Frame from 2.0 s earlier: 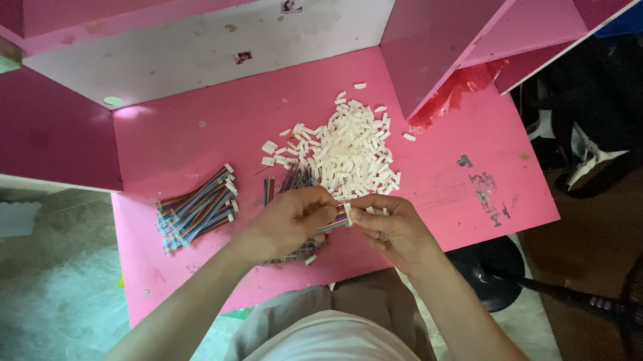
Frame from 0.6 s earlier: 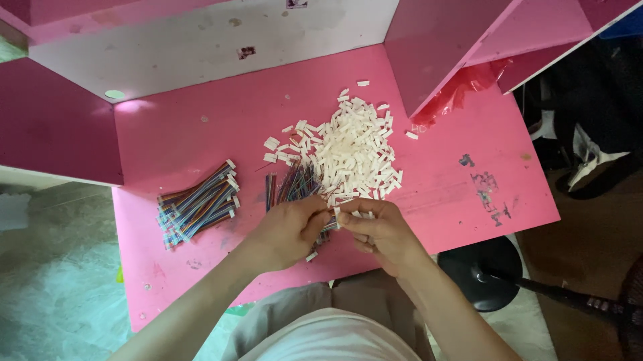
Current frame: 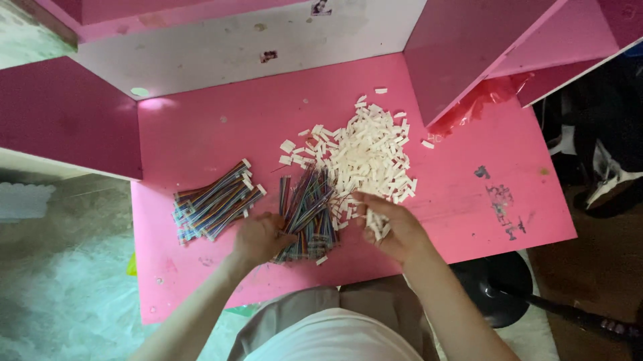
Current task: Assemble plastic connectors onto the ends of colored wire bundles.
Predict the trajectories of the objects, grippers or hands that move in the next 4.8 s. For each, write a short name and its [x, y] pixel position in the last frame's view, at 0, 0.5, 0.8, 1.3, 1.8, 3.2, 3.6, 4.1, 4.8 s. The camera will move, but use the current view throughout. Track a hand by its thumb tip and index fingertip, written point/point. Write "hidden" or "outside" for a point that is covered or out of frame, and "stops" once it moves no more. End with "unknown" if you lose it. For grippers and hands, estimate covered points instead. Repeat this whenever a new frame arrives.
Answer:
colored wire bundle: hidden [330, 207] [343, 192] [357, 180] [341, 184] [341, 244] [341, 249] [337, 256] [319, 255]
handful of white connectors: [377, 225] [357, 252] [382, 249] hidden hidden hidden [402, 233] [392, 234] [379, 234]
left hand: [293, 237]/[278, 229] [331, 236]/[318, 224] [300, 189]/[312, 201] [355, 228]/[360, 229] [358, 229]/[372, 224] [362, 210]/[365, 215] [365, 218]/[365, 228] [369, 214]/[362, 231] [351, 236]/[355, 238]
right hand: [369, 199]/[359, 196] [333, 229]/[342, 247] [361, 219]/[367, 237] [355, 238]/[363, 253] [359, 245]/[352, 256] [387, 200]/[399, 239] [382, 199]/[372, 200] [367, 202]/[362, 204] [371, 219]/[356, 203]

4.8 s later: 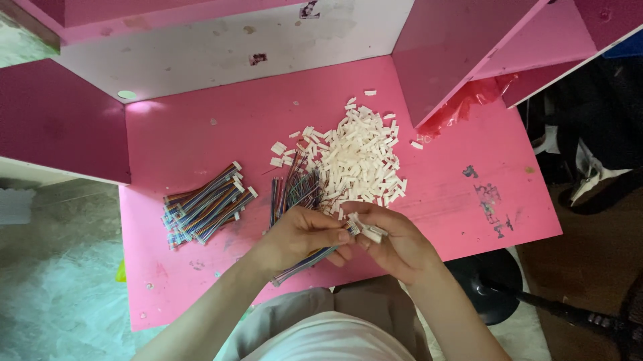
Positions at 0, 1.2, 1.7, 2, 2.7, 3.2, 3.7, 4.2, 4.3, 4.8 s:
colored wire bundle: [312, 257] [299, 251] [300, 251] [300, 247] [300, 243] [305, 241] [309, 242] [328, 228] [325, 229] [220, 204]
white plastic connector: [355, 220] [360, 230] [357, 231] [355, 231] [352, 229] [354, 221] [357, 230] [353, 222] [349, 223] [249, 181]
handful of white connectors: [372, 234] [386, 244] [381, 245] [389, 246] [385, 228] [382, 227] [383, 231] [380, 249] [378, 250] [382, 233]
left hand: [344, 236]/[348, 239] [341, 243]/[343, 248] [343, 245]/[346, 245] [343, 243]/[344, 245] [342, 241]/[343, 240] [348, 229]/[345, 234] [345, 234]/[342, 245] [341, 235]/[339, 249] [342, 234]/[337, 248] [266, 224]/[266, 215]
right hand: [364, 219]/[349, 203] [371, 229]/[364, 221] [367, 229]/[357, 218] [368, 230]/[358, 223] [359, 232]/[355, 224] [353, 225]/[352, 218] [355, 232]/[355, 225] [354, 226]/[351, 216] [352, 226]/[347, 217] [369, 198]/[359, 203]

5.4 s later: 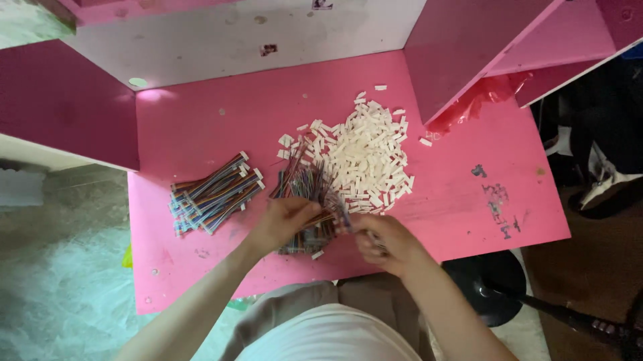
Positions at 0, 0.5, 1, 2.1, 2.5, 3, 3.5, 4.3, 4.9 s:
colored wire bundle: [337, 204] [353, 173] [358, 161] [345, 166] [339, 195] [349, 246] [347, 251] [341, 257] [326, 240]
handful of white connectors: [376, 242] [391, 243] hidden [392, 227] [396, 225] [400, 223] [405, 220] [395, 224] [388, 223]
left hand: [316, 210]/[317, 215] [361, 217]/[363, 224] [366, 211]/[369, 216] [361, 210]/[368, 213] [330, 159]/[344, 162] [378, 219]/[370, 233] [377, 225]/[369, 238] [369, 227]/[369, 234] [357, 205]/[361, 210]
right hand: [352, 221]/[370, 235] [370, 222]/[369, 227] [367, 221]/[366, 226] [361, 225]/[366, 233] [358, 249]/[358, 255] [376, 181]/[376, 208] [385, 181]/[400, 218] [376, 181]/[394, 225] [392, 174]/[358, 191]

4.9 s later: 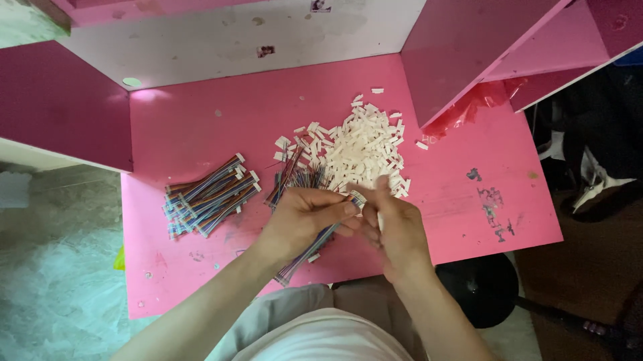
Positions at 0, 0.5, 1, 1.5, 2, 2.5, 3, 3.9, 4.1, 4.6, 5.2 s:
colored wire bundle: [318, 242] [308, 253] [295, 251] [295, 250] [293, 246] [296, 247] [293, 246] [293, 251] [290, 255] [300, 247] [301, 247]
white plastic connector: hidden [356, 217] [355, 235] [355, 233] [352, 235] [354, 242] [352, 236] [350, 229] [346, 235] [352, 234] [356, 233]
handful of white connectors: [380, 224] [373, 235] [379, 248] [377, 246] hidden hidden hidden [387, 231] [380, 237] [386, 234] [389, 231]
left hand: [349, 206]/[353, 211] [345, 233]/[348, 235] [336, 246]/[341, 246] [338, 244]/[340, 248] [339, 246]/[339, 249] [336, 251]/[337, 256] [334, 246]/[340, 247] [338, 242]/[342, 241] [339, 249]/[339, 249] [338, 237]/[336, 245] [334, 232]/[336, 236]
right hand: [382, 175]/[350, 192] [361, 224]/[354, 195] [365, 235]/[354, 227] [365, 237]/[355, 223] [361, 238]/[354, 224] [363, 246]/[356, 232] [361, 238]/[352, 224] [356, 233]/[354, 224] [348, 239]/[347, 228] [355, 239]/[352, 228] [360, 237]/[355, 228]

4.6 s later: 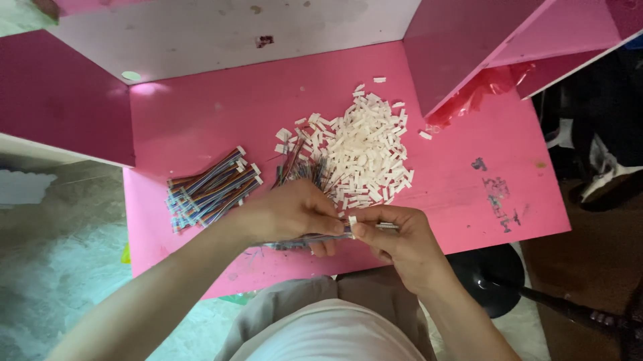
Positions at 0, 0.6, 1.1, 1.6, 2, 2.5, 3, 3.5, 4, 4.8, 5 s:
colored wire bundle: [299, 240] [300, 240] [322, 235] [322, 235] [321, 235] [320, 237] [317, 229] [315, 223] [307, 217] [299, 220] [300, 225]
white plastic connector: [353, 226] [357, 225] [354, 220] [358, 225] [356, 222] [352, 220] [354, 220] [356, 216] [363, 211] [355, 216] [351, 218]
handful of white connectors: [387, 226] [390, 222] [387, 219] [394, 239] [387, 221] [383, 222] [385, 221] [387, 218] [393, 235] [385, 219] [382, 220]
left hand: [338, 229]/[336, 238] [334, 224]/[336, 228] [342, 223]/[342, 230] [336, 218]/[334, 226] [337, 215]/[338, 226] [336, 215]/[338, 223] [335, 227]/[334, 236] [335, 222]/[336, 233] [347, 229]/[347, 222] [348, 217]/[343, 216] [345, 218]/[343, 212]
right hand: [356, 231]/[353, 220] [360, 229]/[355, 220] [356, 224]/[354, 217] [362, 228]/[353, 216] [359, 225]/[353, 216] [354, 227]/[352, 218] [357, 223]/[353, 216] [358, 217]/[355, 212] [367, 212]/[360, 205] [358, 219]/[352, 211] [355, 222]/[352, 215]

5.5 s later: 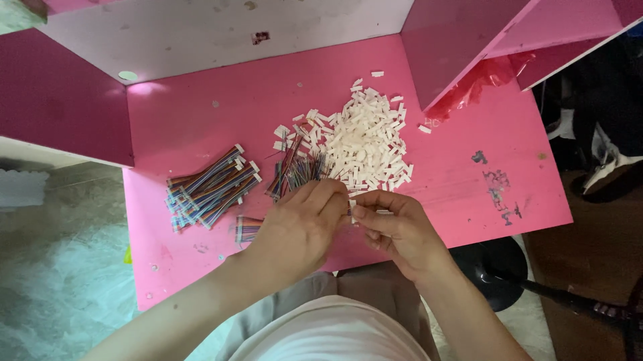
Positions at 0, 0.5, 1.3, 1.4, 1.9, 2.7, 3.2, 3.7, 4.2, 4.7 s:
colored wire bundle: [294, 222] [296, 223] [305, 211] [313, 214] [314, 215] [308, 222] [308, 218] [304, 215] [302, 209] [297, 215]
white plastic connector: [353, 211] [351, 209] [357, 208] [356, 211] [353, 213] [353, 212] [353, 207] [360, 202] [362, 201] [355, 201]
handful of white connectors: [384, 213] [382, 213] [386, 213] [385, 212] [382, 212] [382, 216] [378, 234] stops
left hand: [344, 210]/[341, 210] [348, 214]/[342, 215] [344, 215]/[343, 197] [332, 223]/[331, 227] [337, 222]/[329, 226] [341, 217]/[331, 225] [338, 219]/[327, 219] [344, 229]/[349, 222] [343, 216]/[337, 218] [346, 208]/[345, 211]
right hand: [356, 210]/[353, 207] [354, 211]/[350, 204] [360, 212]/[356, 204] [360, 214]/[354, 204] [357, 214]/[353, 207] [353, 215]/[355, 214] [355, 208]/[353, 207] [368, 202]/[363, 198] [367, 199]/[362, 197] [357, 200]/[355, 198]

